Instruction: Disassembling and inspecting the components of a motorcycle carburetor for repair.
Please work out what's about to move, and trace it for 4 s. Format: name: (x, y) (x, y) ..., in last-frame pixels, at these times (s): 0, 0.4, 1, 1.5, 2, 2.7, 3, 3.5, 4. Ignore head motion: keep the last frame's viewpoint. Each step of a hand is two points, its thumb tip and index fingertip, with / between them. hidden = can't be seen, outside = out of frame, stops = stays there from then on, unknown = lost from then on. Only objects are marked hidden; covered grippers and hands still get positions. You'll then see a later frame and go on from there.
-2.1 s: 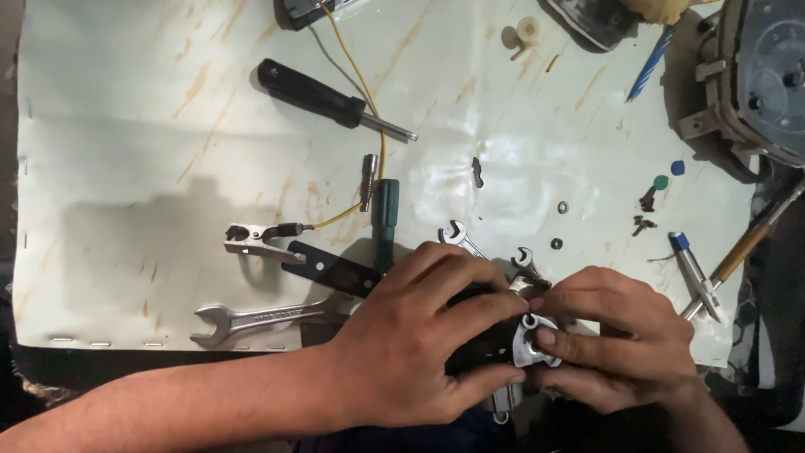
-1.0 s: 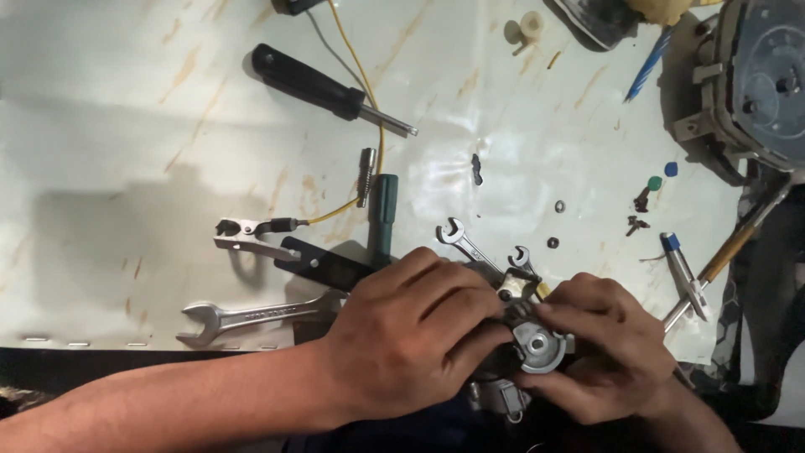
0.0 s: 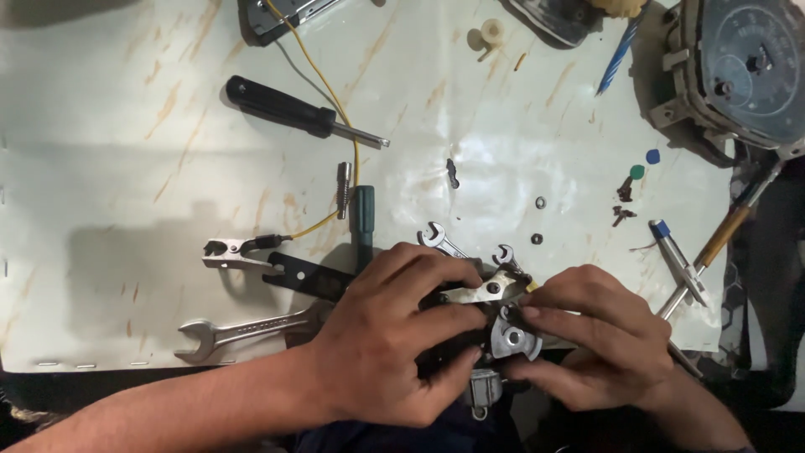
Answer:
grey metal carburetor body: (465, 337) (466, 341) (466, 340) (470, 341) (473, 344) (475, 355) stops
silver throttle cam pulley: (514, 337) (517, 338) (520, 339) (592, 273) (545, 340) (529, 352) (524, 353) (518, 356) (517, 362)
left hand: (470, 351)/(477, 321) (475, 350)/(481, 323) (471, 356)/(476, 324) (478, 352)/(486, 322) (483, 333)/(483, 307) (485, 329)/(491, 294) (480, 330)/(486, 291) (481, 337)/(488, 296) (482, 338)/(488, 302)
right hand: (507, 372)/(534, 307) (505, 371)/(527, 301) (512, 359)/(534, 309) (625, 311)/(603, 251) (538, 374)/(551, 313) (545, 370)/(521, 322) (543, 372)/(507, 324) (565, 366)/(531, 372) (551, 359)/(526, 364)

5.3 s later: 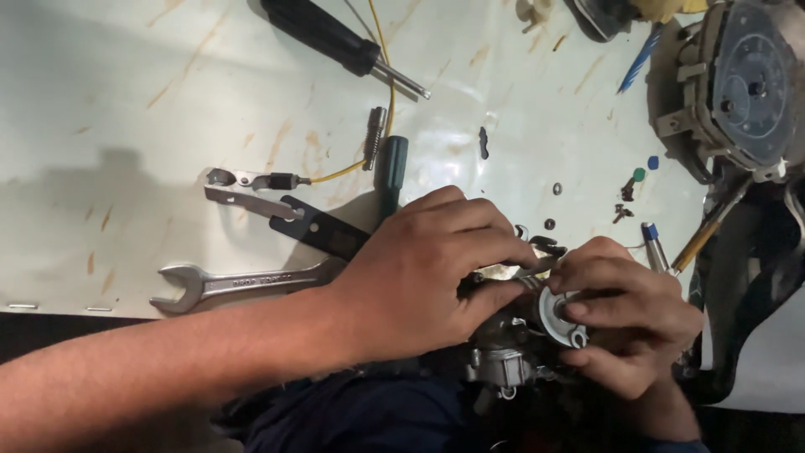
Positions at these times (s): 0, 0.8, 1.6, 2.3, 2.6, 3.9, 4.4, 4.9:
grey metal carburetor body: (497, 321) (511, 325) (485, 268) (462, 258) (471, 252) (496, 260) stops
silver throttle cam pulley: (561, 316) (556, 347) (549, 336) hidden hidden (568, 337) (543, 347) (548, 336)
left hand: (521, 298)/(524, 263) (527, 329)/(541, 250) (518, 313)/(510, 284) (527, 309)/(513, 305) (541, 306)/(510, 309) (531, 320)/(554, 277) (524, 317)/(553, 274) (516, 317)/(553, 273)
right hand: (566, 354)/(573, 299) (557, 375)/(572, 333) (582, 332)/(590, 341) (552, 340)/(581, 315) (535, 327)/(580, 301) (565, 348)/(596, 318) (573, 364)/(569, 356) (572, 346)/(571, 343)

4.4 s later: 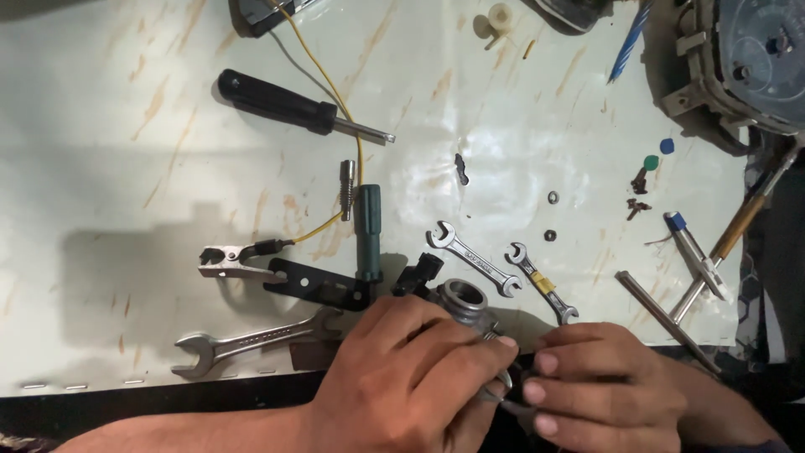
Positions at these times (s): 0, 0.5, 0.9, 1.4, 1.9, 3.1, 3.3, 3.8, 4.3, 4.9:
grey metal carburetor body: (447, 327) (445, 330) (442, 331) (443, 329) (437, 331) (446, 336) (448, 332) (444, 333) (441, 332) (429, 331)
silver throttle cam pulley: (518, 406) (522, 395) (528, 397) (541, 394) (546, 399) (541, 407) (546, 407) (554, 397) (541, 389) (535, 372)
left hand: (485, 386)/(501, 345) (475, 388)/(499, 346) (471, 394)/(498, 356) (479, 397)/(503, 352) (472, 403)/(494, 365) (490, 405)/(498, 383) (488, 405)/(497, 378) (484, 403)/(497, 376) (485, 400)/(494, 373) (475, 397)/(482, 360)
right hand: (551, 425)/(545, 417) (547, 405)/(547, 401) (568, 409)/(563, 409) (560, 376)/(555, 364) (574, 403)/(584, 415) (540, 410)/(553, 386) (530, 393)/(552, 373) (539, 428)/(587, 385) (529, 415)/(553, 373) (530, 418)/(550, 348)

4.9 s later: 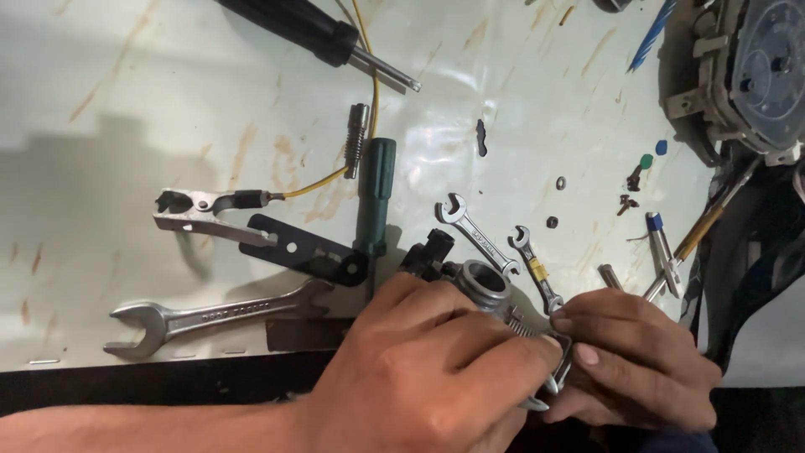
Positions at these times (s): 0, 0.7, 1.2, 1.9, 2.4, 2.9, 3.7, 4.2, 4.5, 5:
grey metal carburetor body: (465, 312) (462, 312) (460, 310) (469, 314) (512, 346) (541, 343) (540, 365) (539, 368) (534, 366) (536, 353)
silver throttle cam pulley: (560, 362) (551, 360) (545, 342) (529, 338) (518, 336) (545, 320) (546, 308) (541, 302) (540, 295) (552, 303)
left hand: (514, 391)/(535, 353) (509, 395)/(525, 368) (516, 388)/(528, 350) (497, 409)/(524, 343) (509, 378)/(541, 319) (519, 369)/(599, 296) (522, 344)/(580, 291) (525, 341)/(579, 286) (513, 345)/(561, 286) (548, 359)/(590, 289)
right hand: (545, 408)/(587, 340) (538, 386)/(570, 348) (525, 382)/(568, 338) (516, 374)/(544, 342) (505, 361)/(544, 299) (516, 327)/(586, 305) (563, 329)/(567, 271) (559, 313)/(566, 265) (556, 302)/(569, 258) (550, 311)/(569, 268)

